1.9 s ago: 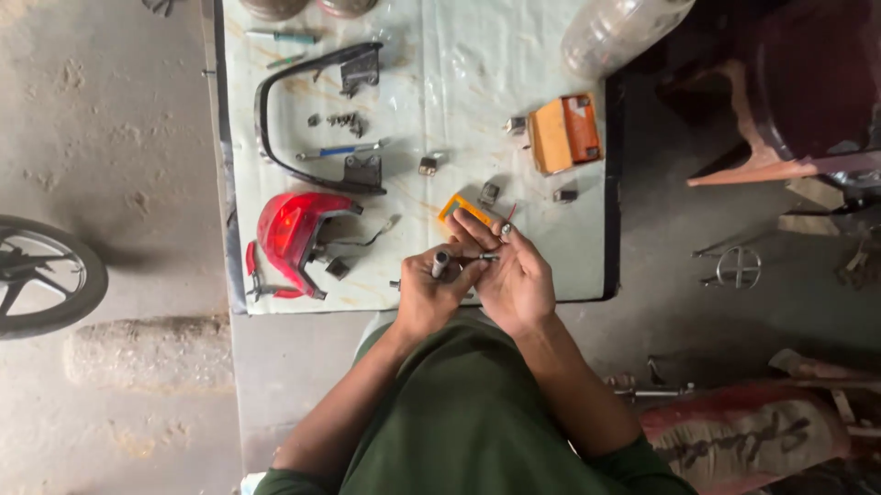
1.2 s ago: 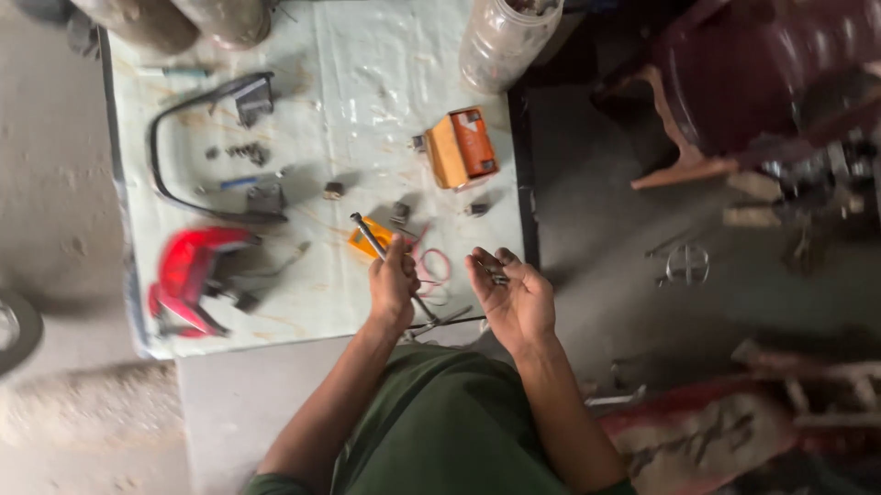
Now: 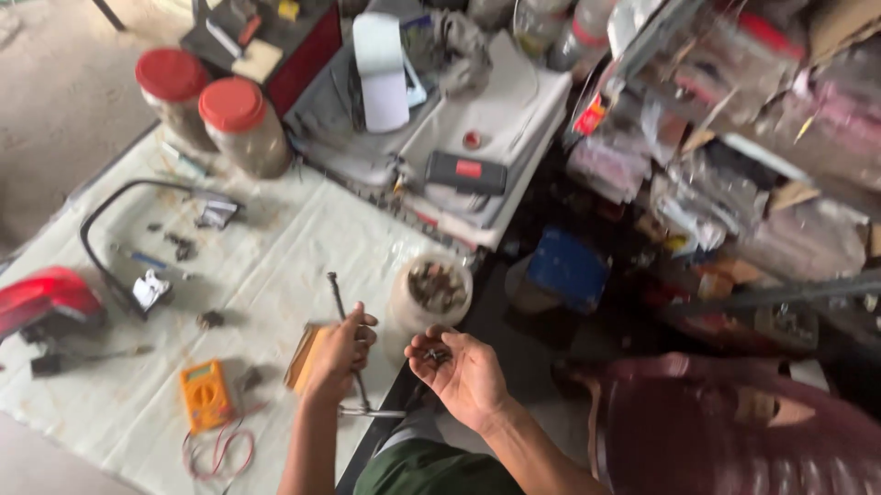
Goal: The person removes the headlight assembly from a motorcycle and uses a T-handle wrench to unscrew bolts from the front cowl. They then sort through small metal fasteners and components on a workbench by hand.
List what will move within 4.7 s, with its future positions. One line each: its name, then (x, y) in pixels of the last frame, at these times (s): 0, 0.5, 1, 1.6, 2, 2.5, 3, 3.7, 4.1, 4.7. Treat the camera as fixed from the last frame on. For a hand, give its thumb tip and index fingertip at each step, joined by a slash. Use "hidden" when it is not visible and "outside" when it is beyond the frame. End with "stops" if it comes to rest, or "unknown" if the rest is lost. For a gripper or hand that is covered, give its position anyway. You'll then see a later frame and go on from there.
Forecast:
metal T-handle wrench: (348, 344) (344, 266) hidden hidden hidden (362, 328) stops
handful of small bolts: (436, 356) (493, 175) (541, 16) outside outside outside (447, 54) hidden hidden hidden
clear plastic jar of screws: hidden outside outside outside outside outside (395, 96) (327, 225) (333, 224) (342, 217)
crumpled clear plastic bag: hidden hidden hidden outside outside outside (402, 78) (315, 208) (327, 190) (346, 161)
left hand: (356, 303)/(369, 319) (356, 259)/(342, 267) (454, 70)/(441, 74) outside outside outside (409, 98)/(371, 101) (329, 230)/(307, 243) (335, 234)/(309, 256) (341, 222)/(312, 237)
right hand: (448, 333)/(432, 333) (491, 165)/(484, 168) (539, 18)/(536, 17) outside outside outside (441, 54)/(439, 59) (320, 215)/(321, 201) (326, 238)/(330, 232) (339, 141)/(343, 151)

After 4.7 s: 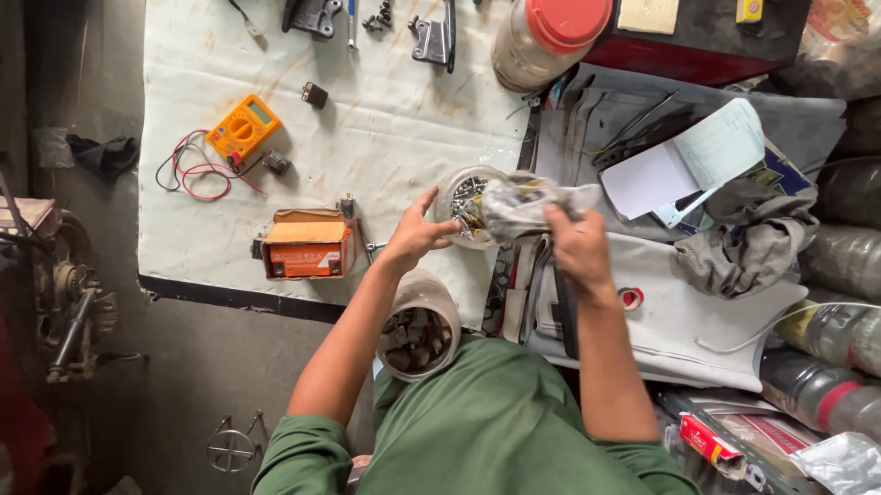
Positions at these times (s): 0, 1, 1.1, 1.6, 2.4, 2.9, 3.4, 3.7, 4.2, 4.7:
clear plastic jar of screws: (474, 208) (437, 195) stops
crumpled clear plastic bag: (534, 206) (485, 143) stops
left hand: (458, 227)/(436, 189) (414, 204)/(395, 170) (416, 201)/(397, 167) (522, 229)/(522, 222) (514, 200)/(514, 202) (515, 199)/(512, 197) (523, 200)/(522, 198) (515, 188)/(518, 199) (529, 184)/(513, 188) (533, 193)/(514, 185)
right hand: (549, 208)/(539, 213) (502, 147)/(505, 148) (532, 148)/(534, 146) (544, 215)/(546, 213) (542, 205)/(540, 208) (555, 195)/(552, 194) (615, 210)/(616, 204) (603, 203)/(608, 203) (602, 205)/(608, 206) (586, 201)/(590, 201)

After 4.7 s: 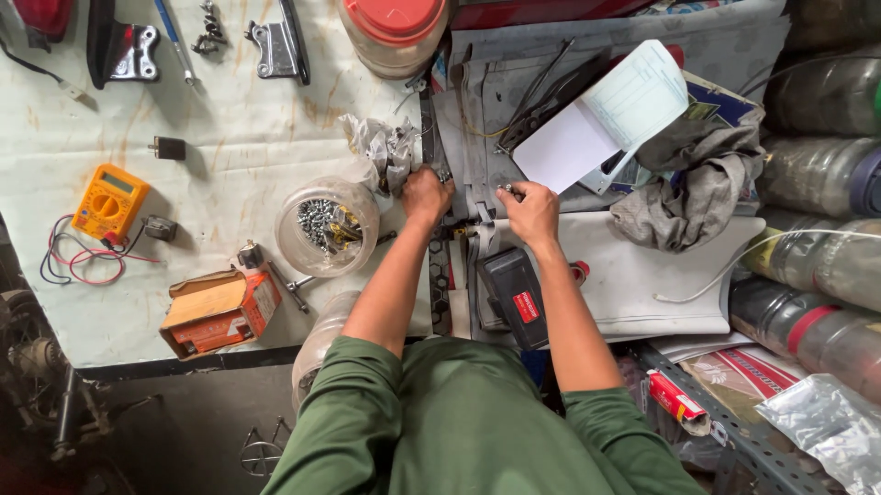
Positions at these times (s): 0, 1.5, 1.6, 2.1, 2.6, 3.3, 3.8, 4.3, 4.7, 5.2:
handful of small bolts: (442, 176) (409, 135) (411, 131) (446, 186) (331, 262) hidden hidden hidden hidden hidden
left hand: (452, 182)/(431, 177) (397, 131)/(403, 129) (404, 132)/(399, 120) (447, 170)/(455, 180) (332, 220)/(356, 224) (282, 251)/(283, 288) stops
right hand: (498, 191)/(506, 187) (495, 151)/(510, 155) (496, 152)/(507, 157) (473, 185)/(476, 190) (387, 251)/(399, 233) (338, 242)/(319, 213) (328, 231)/(318, 208) (344, 249)/(314, 242) (332, 239)/(321, 220) (355, 250)/(350, 241)

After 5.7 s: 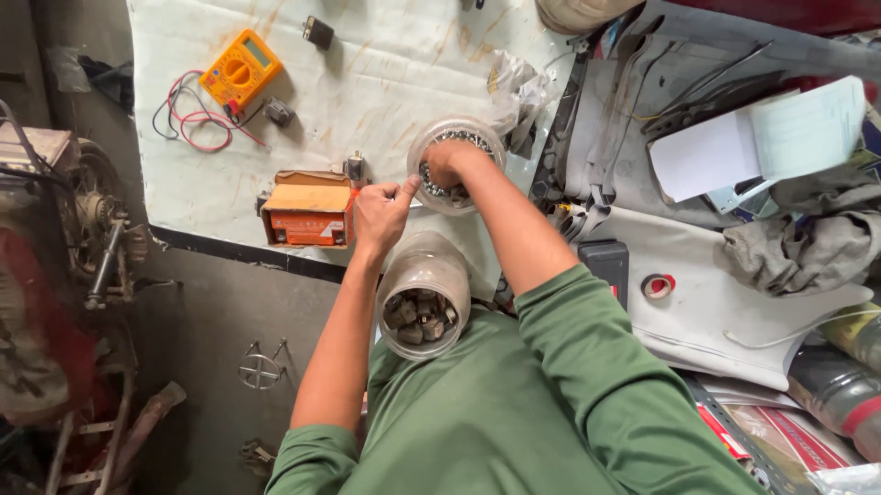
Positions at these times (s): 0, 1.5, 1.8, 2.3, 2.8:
right hand: (437, 176)/(425, 168) (431, 163)/(430, 154) (427, 156)/(431, 152) (426, 172)/(429, 163) (432, 169)/(433, 166)

